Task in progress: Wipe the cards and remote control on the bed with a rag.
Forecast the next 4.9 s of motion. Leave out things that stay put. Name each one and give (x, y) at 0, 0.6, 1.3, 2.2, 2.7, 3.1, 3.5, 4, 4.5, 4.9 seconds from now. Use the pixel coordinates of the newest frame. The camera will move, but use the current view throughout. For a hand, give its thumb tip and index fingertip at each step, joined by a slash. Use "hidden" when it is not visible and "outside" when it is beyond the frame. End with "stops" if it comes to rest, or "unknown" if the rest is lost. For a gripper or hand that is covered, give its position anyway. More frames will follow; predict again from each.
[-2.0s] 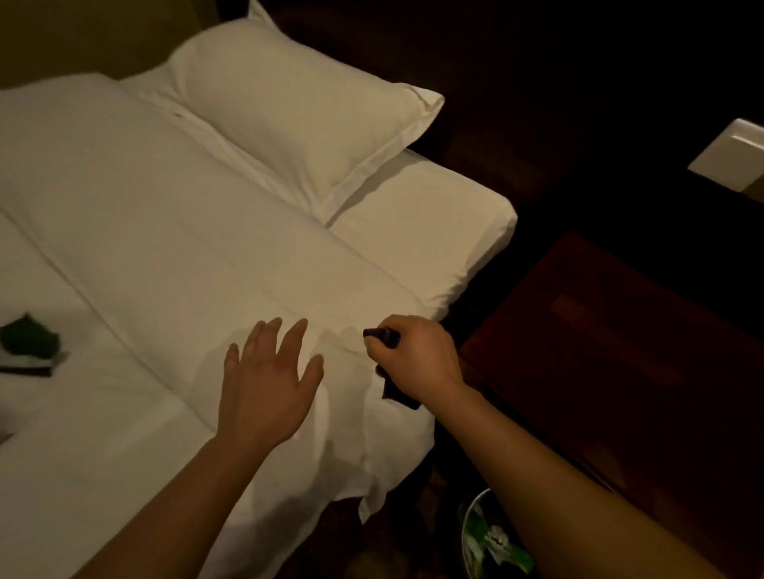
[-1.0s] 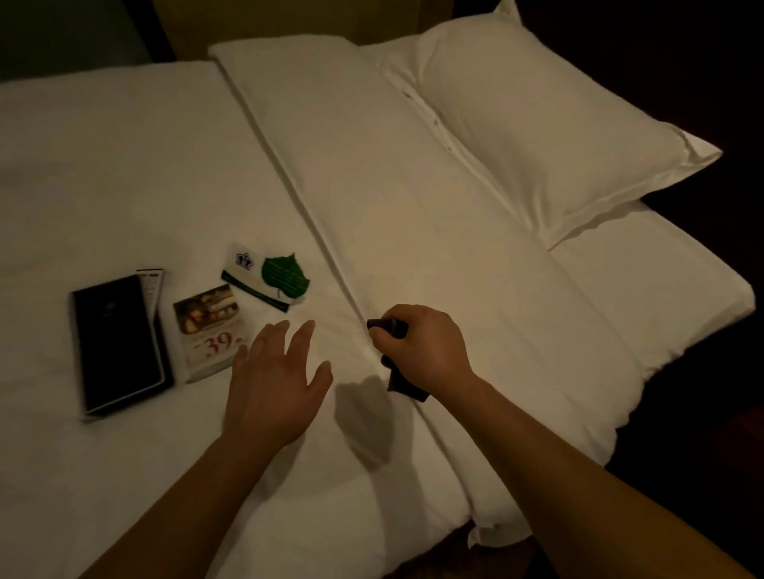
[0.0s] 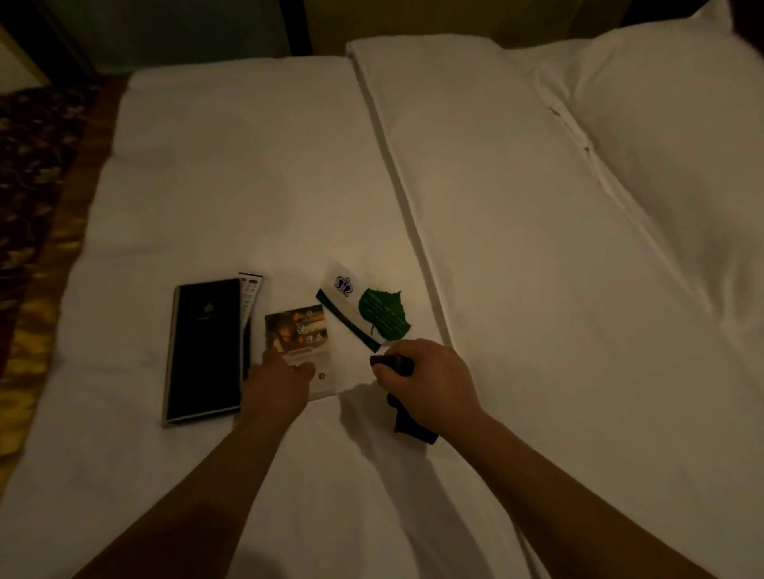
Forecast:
dark rag: (409, 419) (327, 408) (292, 326) hidden hidden hidden hidden hidden hidden hidden
photo advert card in clear stand: (301, 349) (302, 376) (251, 318) (67, 107) hidden hidden hidden hidden hidden hidden
left hand: (307, 366)/(282, 363) (284, 394)/(296, 379) (180, 319)/(224, 307) outside unknown
right hand: (378, 362)/(385, 365) (290, 347)/(297, 335) (238, 254)/(263, 229) unknown

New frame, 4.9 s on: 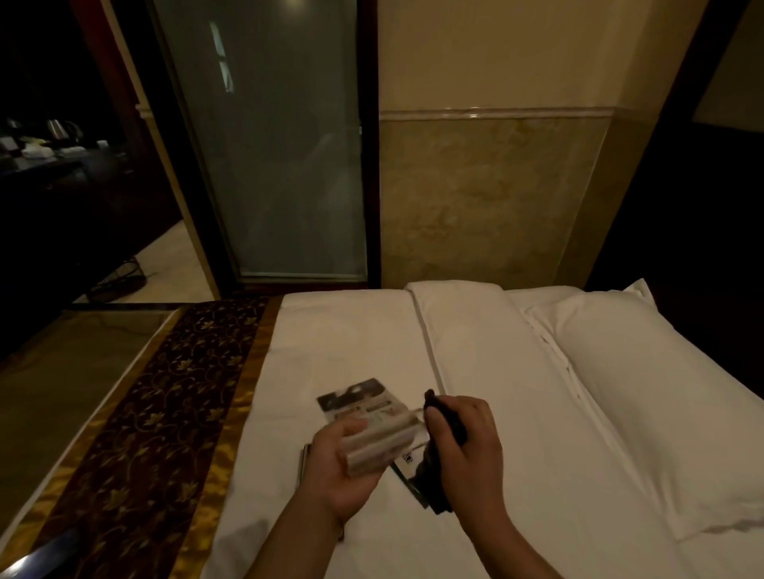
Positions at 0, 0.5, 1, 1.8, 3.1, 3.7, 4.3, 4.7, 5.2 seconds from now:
dark rag: (434, 468) (433, 411) (414, 479) (409, 535) (393, 498) (385, 414) (397, 402) (401, 445) (416, 447)
photo advert card in clear stand: (369, 426) (401, 442) (362, 436) (382, 534) (368, 521) stops
black leather folder: (304, 468) (304, 468) (304, 468) (304, 468) (326, 447) (363, 445) (378, 424) (351, 391) (347, 393)
left hand: (371, 424)/(387, 410) (391, 457)/(410, 437) (363, 450)/(371, 436) (373, 536)/(385, 536) (336, 476)/(328, 474) (376, 478)/(368, 461) (361, 402)/(382, 421) (333, 377)/(359, 390) (324, 383)/(356, 398)
right hand: (429, 413)/(425, 402) (424, 368)/(426, 356) (400, 425)/(395, 425) (398, 493)/(397, 495) (382, 458)/(381, 459) (372, 404)/(373, 394) (384, 398)/(388, 383) (382, 443)/(385, 424) (403, 398)/(395, 398)

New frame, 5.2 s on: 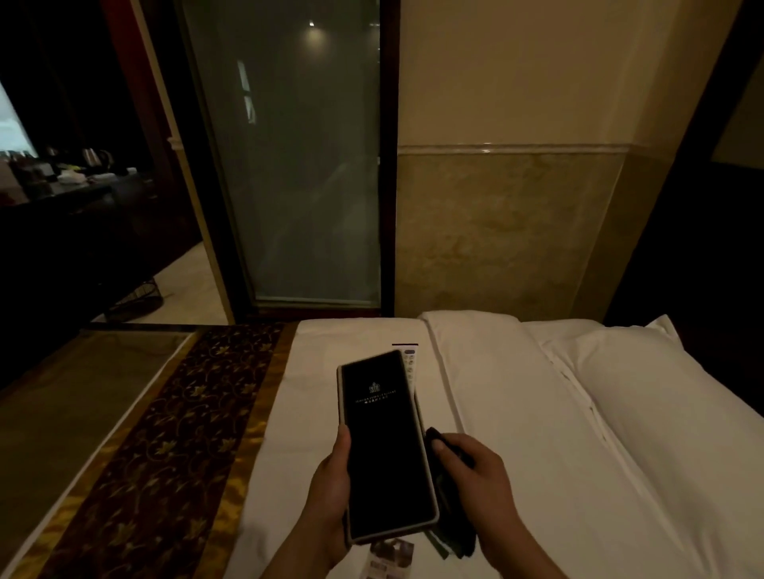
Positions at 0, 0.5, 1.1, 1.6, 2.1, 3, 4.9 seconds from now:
dark rag: (449, 501) (422, 495) (416, 482) (440, 456) (441, 529) (442, 489) (476, 568)
black leather folder: (387, 446) (394, 470) (390, 451) (400, 458) (365, 430) (375, 453) (335, 537)
left hand: (352, 426)/(383, 442) (406, 452)/(424, 454) (398, 465)/(405, 434) (392, 475)/(415, 437) (347, 423)/(378, 412) (368, 440)/(387, 439) (328, 547)/(321, 516)
right hand: (434, 445)/(426, 445) (403, 442)/(401, 430) (396, 431)/(395, 415) (426, 396)/(426, 382) (426, 453)/(419, 441) (428, 427)/(417, 422) (454, 512)/(452, 505)

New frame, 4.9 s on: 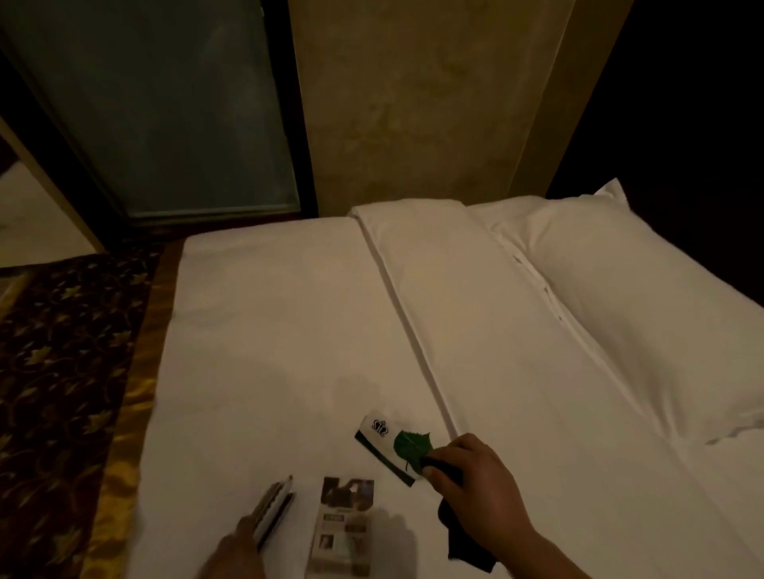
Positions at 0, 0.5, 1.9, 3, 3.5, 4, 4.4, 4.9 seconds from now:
dark rag: (462, 534) (475, 511) (364, 543) (490, 534) outside outside outside outside
black leather folder: (270, 513) (250, 574) stops
white card with green leaf: (393, 445) (393, 445) (436, 441) (365, 447) (345, 491) (330, 506) (320, 540) (306, 503)
left hand: (259, 531)/(246, 492) (373, 429)/(351, 403) (343, 462)/(388, 468) (269, 464)/(326, 449) (372, 486)/(396, 487) (318, 506)/(413, 502) outside/(366, 446) (254, 510)/(354, 440)
right hand: (425, 467)/(420, 454) (444, 454)/(438, 445) (346, 493)/(340, 467) (465, 432)/(456, 425) (365, 543)/(356, 531) (345, 531)/(336, 515) (398, 502)/(394, 510) (396, 528)/(386, 524)

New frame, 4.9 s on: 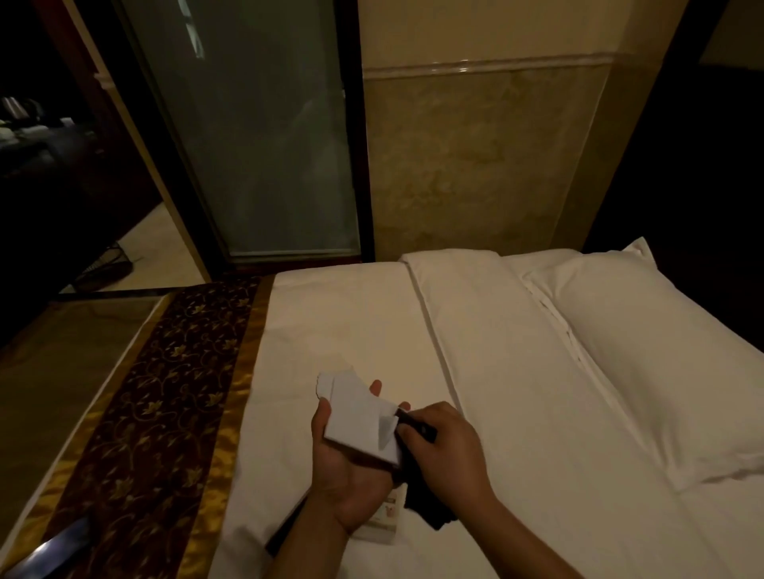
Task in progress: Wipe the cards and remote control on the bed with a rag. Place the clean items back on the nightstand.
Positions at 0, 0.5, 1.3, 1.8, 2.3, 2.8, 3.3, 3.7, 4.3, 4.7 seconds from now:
dark rag: (421, 489) (381, 475) (411, 495) (432, 519) (481, 510) (591, 545) outside outside hidden hidden
white card with green leaf: (359, 420) (357, 405) (378, 440) (382, 434) (392, 444) (459, 436) (542, 511) outside outside outside
left hand: (343, 393)/(386, 386) (364, 398)/(388, 382) (379, 419)/(415, 433) (373, 415)/(404, 436) (382, 431)/(391, 436) (451, 430)/(453, 427) (537, 494)/(539, 490) outside outside outside
right hand: (403, 424)/(399, 424) (368, 427)/(366, 420) (393, 432)/(385, 431) (412, 468)/(413, 454) (459, 453)/(459, 447) (572, 476)/(574, 468) outside outside unknown

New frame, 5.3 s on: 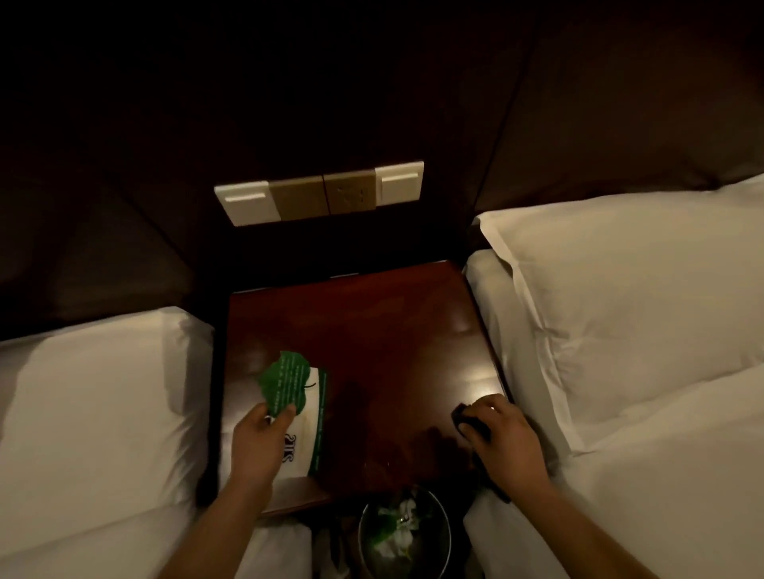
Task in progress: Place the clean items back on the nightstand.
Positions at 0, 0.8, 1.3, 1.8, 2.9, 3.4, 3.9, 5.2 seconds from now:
dark rag: (477, 454) (496, 422) (496, 422) (496, 422) hidden hidden hidden hidden
white card with green leaf: (295, 414) (307, 354) (339, 325) (325, 328) (326, 333) (326, 333) (326, 333) hidden
left hand: (290, 405)/(293, 408) (297, 364)/(298, 355) (315, 329)/(320, 307) (296, 355)/(277, 329) (263, 402)/(224, 354) (194, 573)/(111, 522) outside unknown
right hand: (463, 430)/(465, 418) (389, 393)/(392, 362) (359, 329)/(358, 320) (355, 339)/(355, 329) (336, 356)/(342, 326) (293, 446)/(285, 398) outside unknown

